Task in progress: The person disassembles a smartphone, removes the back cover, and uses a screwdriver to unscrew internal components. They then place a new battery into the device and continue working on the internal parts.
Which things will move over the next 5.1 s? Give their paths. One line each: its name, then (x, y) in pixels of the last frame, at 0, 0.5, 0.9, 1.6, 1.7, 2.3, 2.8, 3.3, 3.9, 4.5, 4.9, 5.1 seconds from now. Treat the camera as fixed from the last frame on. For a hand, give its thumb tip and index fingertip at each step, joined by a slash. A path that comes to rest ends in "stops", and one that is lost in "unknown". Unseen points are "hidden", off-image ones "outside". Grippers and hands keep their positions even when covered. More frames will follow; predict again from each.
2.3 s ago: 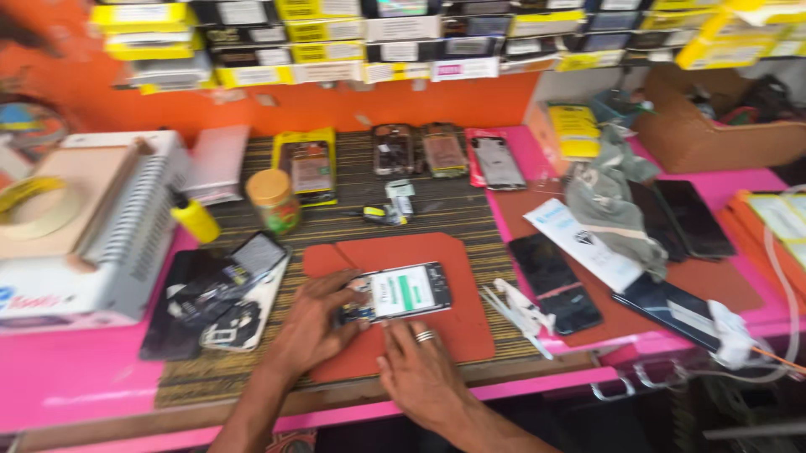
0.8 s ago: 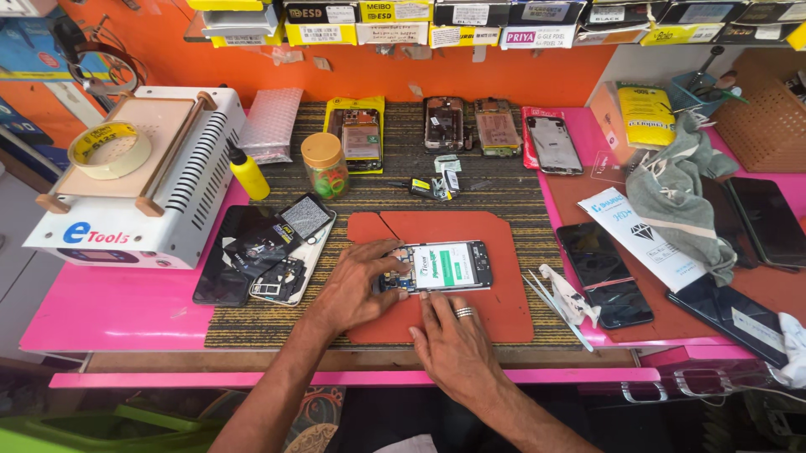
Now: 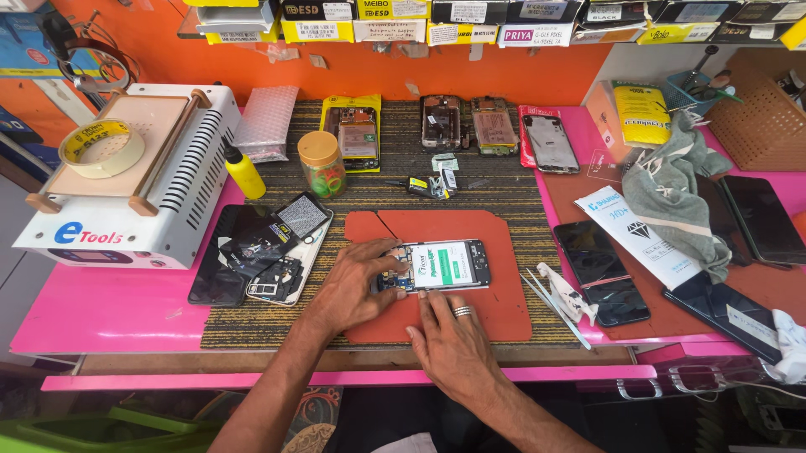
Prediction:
black plastic motherboard cover: (277, 279) (277, 279) (277, 279) (277, 279) (277, 279) (277, 279) (277, 279) (277, 279) (277, 279) (284, 279) (299, 274) (350, 273)
left hand: (400, 298)/(403, 269) (400, 298)/(403, 269) (401, 302)/(403, 266) (403, 287)/(390, 236) (401, 283)/(388, 236) (399, 273)/(387, 236) (389, 268)/(382, 240) (338, 254)/(336, 231) (270, 295)/(272, 256) (272, 273)/(270, 251) (300, 277)/(297, 265) (339, 291)/(341, 271)
right hand: (409, 332)/(424, 295) (412, 332)/(426, 294) (429, 323)/(432, 299) (438, 317)/(437, 299) (436, 317)/(435, 299) (439, 316)/(438, 299) (437, 319)/(435, 302) (438, 321)/(433, 302) (432, 318)/(429, 302) stops

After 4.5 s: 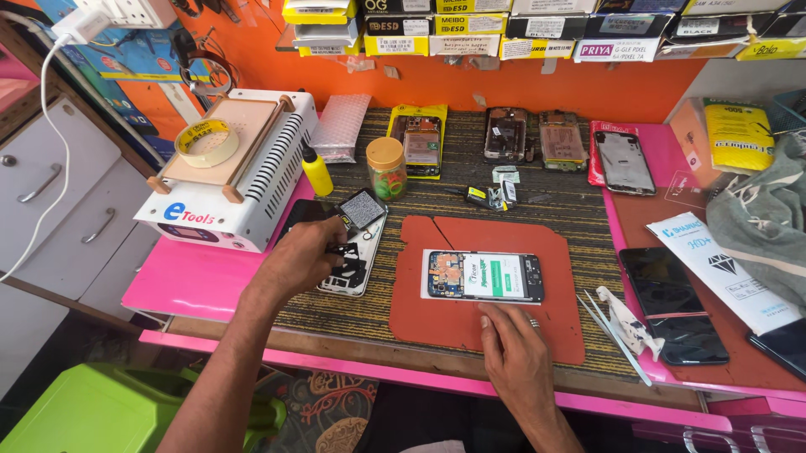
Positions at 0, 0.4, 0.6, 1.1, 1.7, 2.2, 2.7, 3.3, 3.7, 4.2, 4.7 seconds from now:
black plastic motherboard cover: (346, 268) (361, 264) (407, 269) stops
left hand: (336, 262)/(336, 241) (361, 267)/(359, 256) (395, 285)/(399, 266) (363, 241)/(358, 235) (365, 237)/(361, 232) (447, 274)/(449, 275) (439, 293)/(442, 282) (447, 305)/(454, 288) (451, 306)/(457, 287) (444, 303)/(454, 285) (443, 306)/(453, 283)
right hand: (484, 321)/(482, 304) (484, 321)/(481, 304) (483, 321)/(481, 304) (483, 318)/(482, 304) (483, 319)/(482, 303) (467, 287)/(468, 270) (468, 274)/(462, 269) (460, 269)/(456, 267) stops

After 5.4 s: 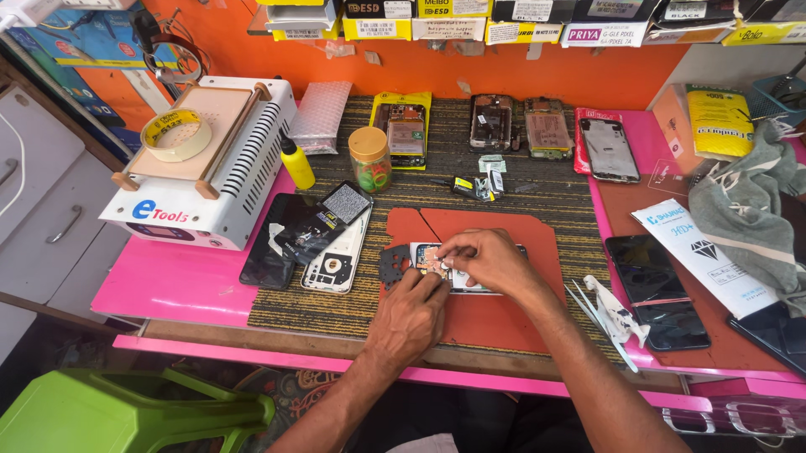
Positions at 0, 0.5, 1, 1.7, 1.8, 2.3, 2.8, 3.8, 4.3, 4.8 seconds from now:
black plastic motherboard cover: (394, 263) (400, 266) (397, 265) (439, 266) stops
left hand: (436, 304)/(444, 283) (412, 298)/(397, 231) (395, 294)/(397, 219) (433, 291)/(442, 216) (430, 291)/(442, 222) (435, 279)/(442, 247) (433, 283)/(437, 245) (440, 294)/(440, 247) (442, 293)/(442, 246) (436, 283)/(425, 250)
right hand: (447, 259)/(438, 253) (505, 278)/(509, 258) (500, 288)/(507, 263) (503, 287)/(509, 262) unknown

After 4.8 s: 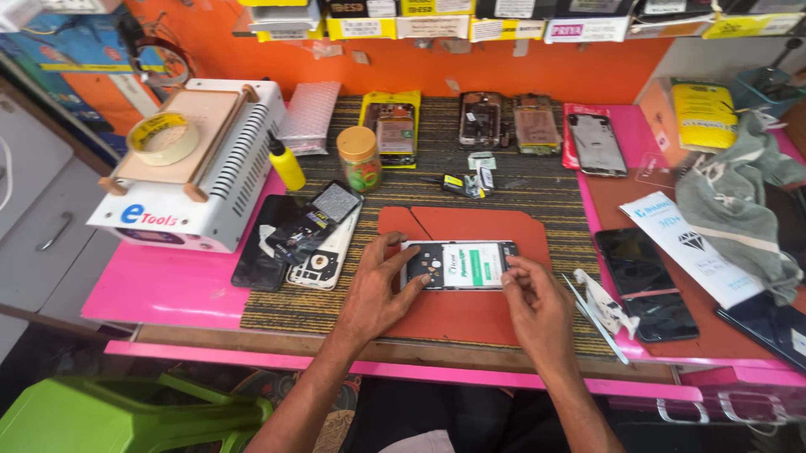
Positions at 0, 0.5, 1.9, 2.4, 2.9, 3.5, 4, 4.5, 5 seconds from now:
yellow bottle with black nozzle: (286, 165) (286, 165) (262, 167) (270, 167) stops
crumpled black battery wrapper with label: (314, 221) (314, 221) (292, 221) (284, 217) (283, 216) (279, 226) (279, 226) (281, 221) (292, 219)
black phone display panel: (268, 243) (268, 243) (261, 226) (252, 239) (267, 247) stops
left hand: (425, 280)/(413, 248) (406, 271)/(405, 264) (271, 261)/(283, 243) (292, 249)/(290, 255) (299, 244)/(287, 247) (379, 250)/(374, 245) (354, 228)/(354, 221) (291, 252)/(285, 234) (359, 263)/(361, 246)

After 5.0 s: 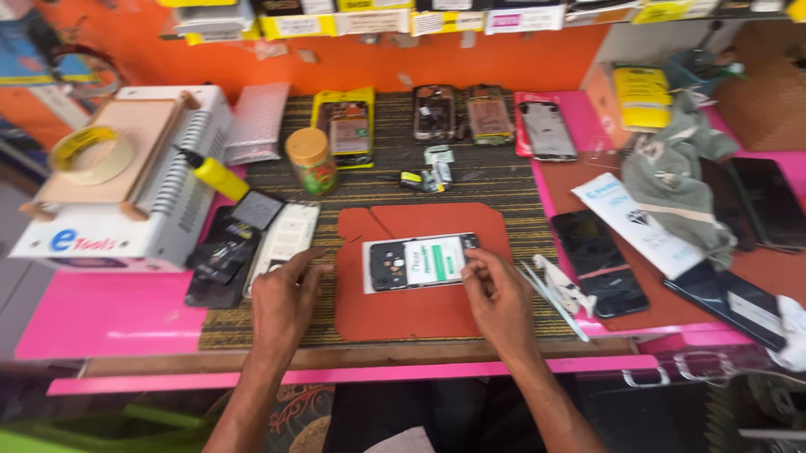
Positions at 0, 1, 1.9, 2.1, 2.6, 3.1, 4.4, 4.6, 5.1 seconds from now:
precision screwdriver: hidden hidden hidden hidden hidden hidden (571, 282) (555, 288) (526, 282)
left hand: (320, 270)/(321, 252) (346, 254)/(335, 225) (358, 256)/(350, 247) (387, 271)/(368, 232) (397, 283)/(385, 241) (390, 336)/(372, 278) (325, 258)/(328, 243) (284, 263)/(278, 259) (268, 276)/(262, 271)
right hand: (467, 271)/(470, 252) (469, 271)/(471, 253) (467, 271)/(469, 251) (466, 270)/(468, 250) (476, 260)/(475, 241) (696, 85)/(709, 69) (569, 274)/(609, 251) (544, 287)/(586, 261) (511, 285)/(561, 250)

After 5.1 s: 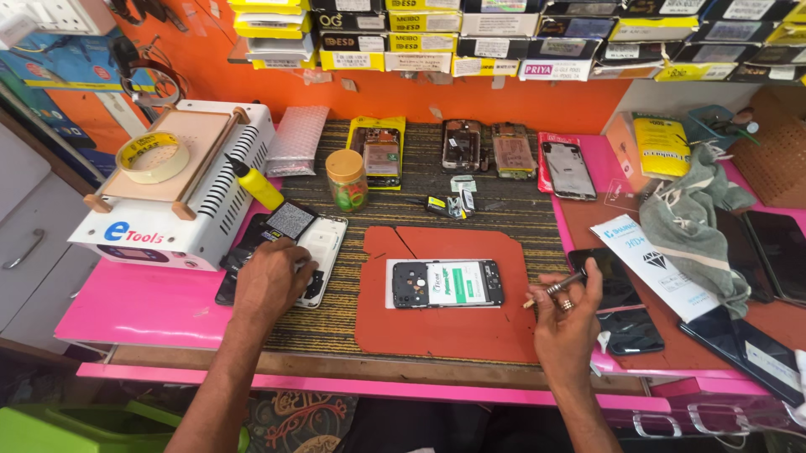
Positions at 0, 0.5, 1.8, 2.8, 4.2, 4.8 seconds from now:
precision screwdriver: (555, 288) (550, 288) (462, 266) (450, 262) (438, 243) (432, 247)
left hand: (311, 266)/(305, 262) (312, 255)/(299, 257) (429, 291)/(420, 282) (417, 302)/(414, 265) (424, 308)/(408, 259) (351, 259)/(346, 252)
right hand: (540, 290)/(590, 259) (534, 293)/(585, 258) (445, 277)/(491, 241) (442, 273)/(466, 240) (425, 264)/(442, 216) (422, 263)/(432, 225)

